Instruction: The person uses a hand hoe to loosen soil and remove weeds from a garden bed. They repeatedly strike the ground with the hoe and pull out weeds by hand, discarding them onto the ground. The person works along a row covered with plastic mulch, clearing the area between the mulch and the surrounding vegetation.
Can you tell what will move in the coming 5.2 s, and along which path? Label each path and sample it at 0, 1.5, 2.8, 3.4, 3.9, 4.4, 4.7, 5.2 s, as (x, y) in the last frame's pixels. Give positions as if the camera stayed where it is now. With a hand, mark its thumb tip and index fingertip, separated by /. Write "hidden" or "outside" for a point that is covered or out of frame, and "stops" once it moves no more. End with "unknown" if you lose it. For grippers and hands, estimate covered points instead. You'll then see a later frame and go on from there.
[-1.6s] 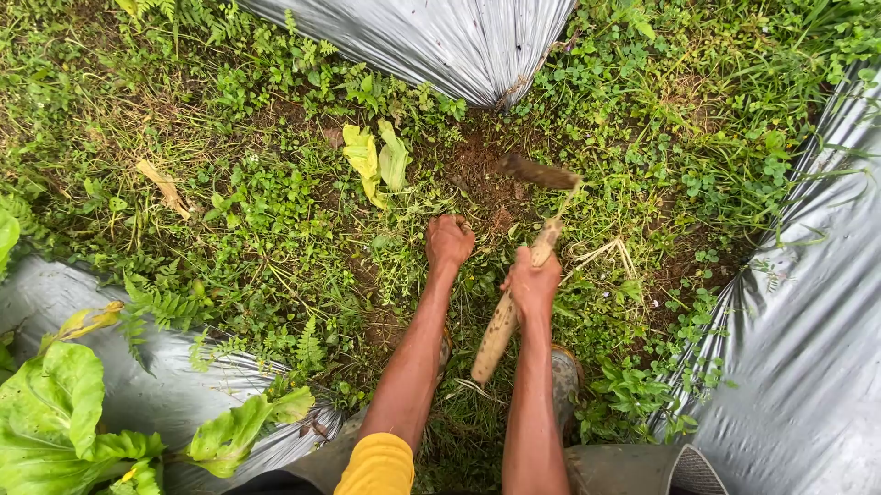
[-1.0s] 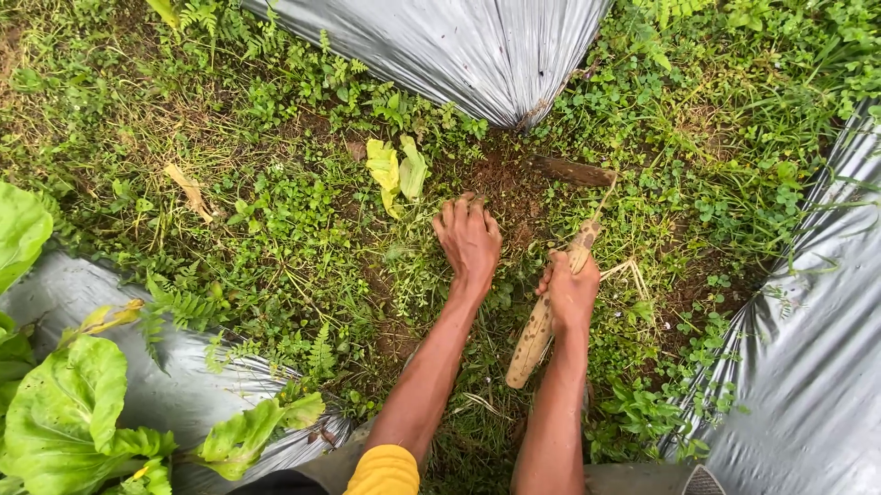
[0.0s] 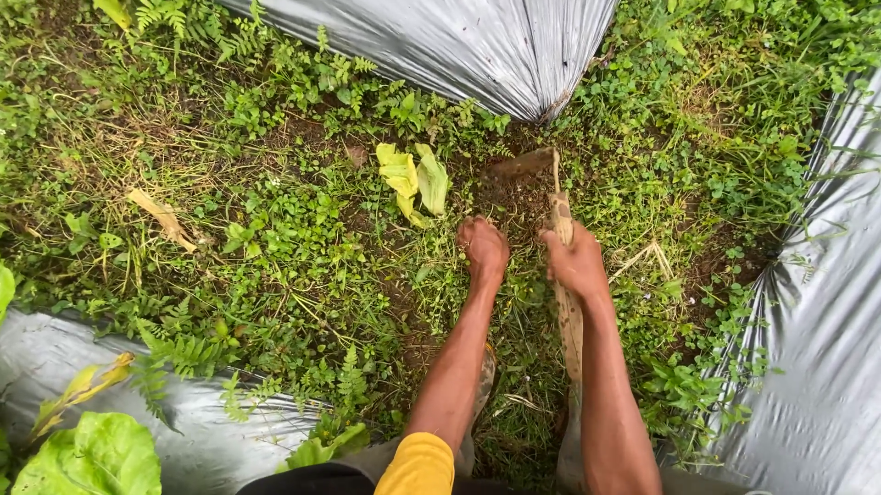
hand hoe with wooden handle: (562, 227) (582, 272) (696, 270) (759, 243) (576, 271) (550, 296) (591, 285) (590, 322)
clump of pulled weeds and grass: hidden hidden (692, 172) (663, 186) stops
left hand: (498, 218)/(506, 229) (509, 254)/(458, 242) (772, 152)/(683, 165) (592, 236)/(565, 188) (516, 258)/(518, 253) (509, 252)/(509, 255) (495, 251)/(497, 258) (490, 267)/(490, 269)
right hand: (548, 234)/(550, 237) (566, 272)/(566, 278) (692, 258)/(685, 254) (736, 240)/(742, 238) (563, 269)/(561, 270) (539, 292)/(532, 292) (578, 278)/(568, 277) (575, 312)/(573, 310)

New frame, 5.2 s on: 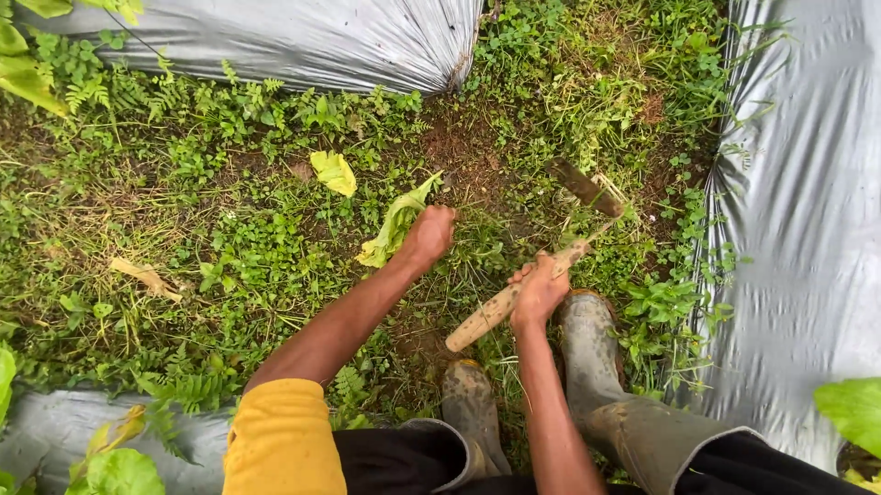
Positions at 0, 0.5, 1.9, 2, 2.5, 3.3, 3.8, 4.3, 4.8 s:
hand hoe with wooden handle: (557, 263) (558, 270) (524, 246) (541, 241) (541, 235) (535, 246) (550, 271) (552, 288) (519, 294)
left hand: (450, 240)/(452, 242) (442, 231)/(452, 232) (458, 215)/(465, 223) (457, 216)/(459, 215) (459, 214)/(456, 208) (453, 227)/(453, 233) (451, 241)/(475, 199) (454, 239)/(455, 243) (440, 235)/(433, 239)
right hand: (540, 258)/(539, 256) (547, 261)/(542, 257) (507, 250)/(506, 250) (522, 234)/(524, 235) (522, 233)/(524, 230) (515, 244)/(514, 241) (533, 264)/(534, 263) (541, 279)/(537, 274) (504, 285)/(501, 282)

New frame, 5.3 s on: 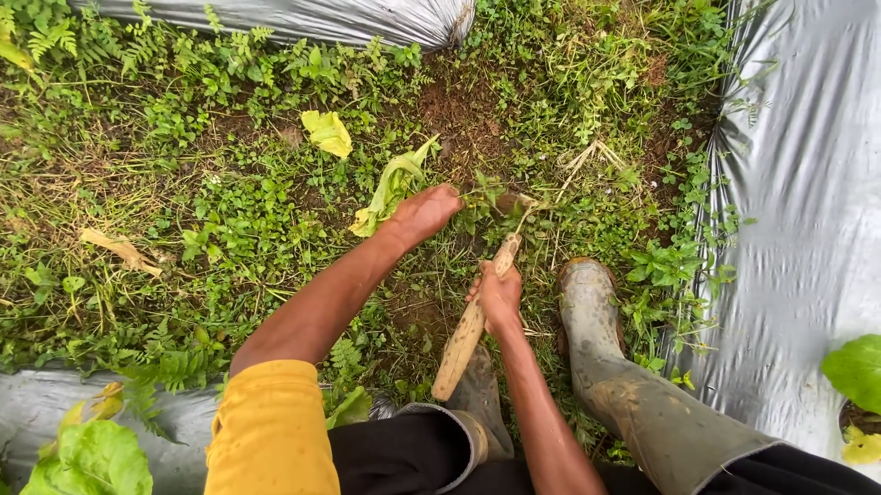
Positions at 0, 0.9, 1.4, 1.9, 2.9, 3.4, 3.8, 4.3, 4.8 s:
hand hoe with wooden handle: (502, 260) (499, 246) (500, 251) (505, 248) (524, 233) (529, 242) (502, 249) (491, 241) (492, 245)
left hand: (435, 194)/(424, 191) (427, 209)/(432, 207) (433, 204)/(439, 215) (427, 206)/(432, 212) (419, 196)/(427, 211) (413, 192)/(419, 209) (409, 196)/(413, 213) (408, 197)/(412, 214) (411, 213)/(421, 202)
right hand: (487, 265)/(482, 265) (484, 253)/(483, 252) (484, 258)/(488, 255) (486, 254)/(491, 253) (504, 233)/(507, 232) (511, 230)/(514, 231) (484, 244)/(483, 242) (471, 238)/(468, 237) (471, 245)/(473, 244)

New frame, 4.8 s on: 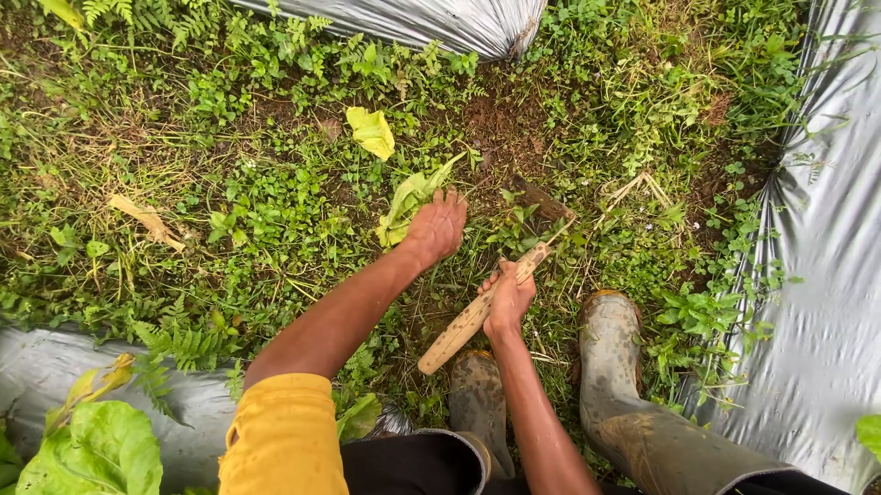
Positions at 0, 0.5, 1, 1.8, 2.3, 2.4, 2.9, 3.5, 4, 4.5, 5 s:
hand hoe with wooden handle: (524, 267) (491, 265) (489, 262) (465, 273) (471, 292) (480, 286) (483, 287) (514, 275) (488, 279) (535, 261) (558, 252)
left hand: (445, 223)/(455, 212) (442, 226)/(455, 208) (441, 231)/(453, 209) (433, 226)/(439, 224) (428, 218)/(437, 219) (429, 219)/(437, 221) (429, 218)/(434, 227) (406, 227)/(415, 226) (375, 227)/(387, 213) (414, 242)/(421, 230) (411, 241)/(420, 254)
right hand: (502, 264)/(504, 263) (475, 271)/(474, 269) (470, 266)/(470, 266) (449, 276)/(445, 276) (454, 289)/(450, 290) (461, 285)/(459, 284) (464, 286)/(462, 285) (492, 271)/(489, 267) (467, 276)/(466, 275) (509, 258)/(511, 255) (537, 244)/(537, 242)

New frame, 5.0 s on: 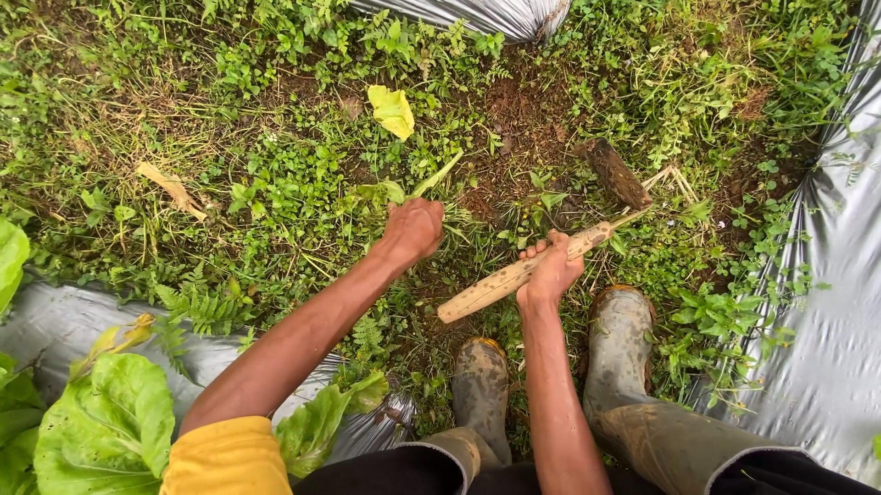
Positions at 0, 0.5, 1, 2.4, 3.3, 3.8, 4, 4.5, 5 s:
hand hoe with wooden handle: (575, 245) (550, 248) (550, 252) (505, 245) (534, 236) (595, 184) (598, 175) (554, 195) (514, 194)
long wilted pale green leaf: (402, 191) (402, 191) (402, 191) (382, 207) (613, 137) stops
small handful of leafy weeds: (432, 213) (500, 181) (678, 112) (664, 123) stops
left hand: (426, 225)/(435, 239) (462, 192)/(474, 182) (684, 134)/(661, 96) (425, 207)/(431, 213) (550, 153)/(549, 122) (488, 164)/(472, 176) (526, 157)/(520, 155) (463, 191)/(486, 176) (478, 165)/(491, 143)
right hand: (555, 236)/(554, 234) (527, 244)/(526, 242) (533, 253)/(530, 252) (486, 242)/(486, 242) (518, 232)/(516, 236) (581, 178)/(582, 179) (582, 170)/(579, 171) (531, 193)/(531, 197) (500, 192)/(498, 195)

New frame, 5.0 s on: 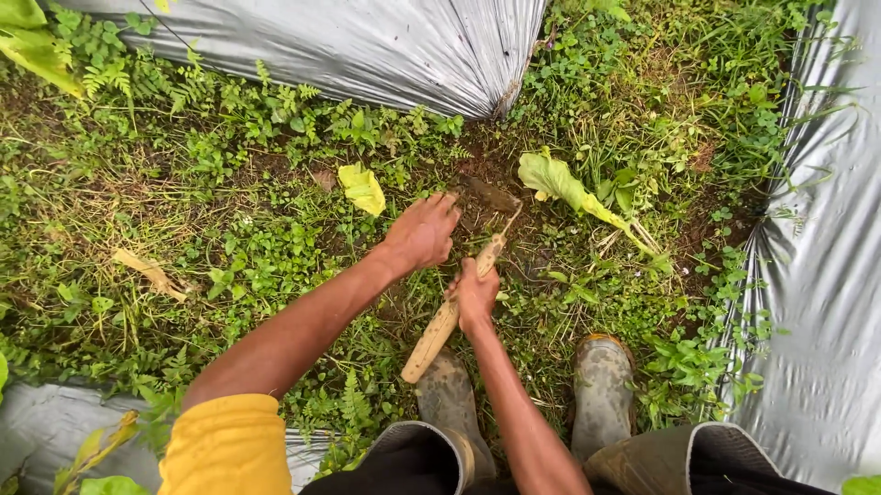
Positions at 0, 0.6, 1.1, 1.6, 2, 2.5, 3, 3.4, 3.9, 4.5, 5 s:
hand hoe with wooden handle: (485, 260) (497, 246) (485, 242) (498, 241) (506, 227) (509, 217) (509, 213) (506, 218) (508, 216) (506, 220) (469, 209)
left hand: (446, 239)/(457, 214) (430, 226)/(438, 212) (422, 211)/(425, 193) (441, 155)/(454, 135) (432, 139)/(442, 132) (417, 137)/(409, 126) (442, 131)/(426, 125) (436, 147)/(426, 132) (431, 168)/(429, 166) (429, 162)/(416, 144) (423, 183)/(426, 175)
right hand: (471, 258)/(469, 261) (478, 252)/(476, 253) (459, 242)/(461, 244) (476, 240)/(480, 243) (484, 228)/(487, 231) (485, 224)/(488, 227) (486, 220)/(489, 223) (484, 223)/(487, 227) (485, 224)/(488, 229) (484, 226)/(487, 229) (457, 223)/(460, 218)

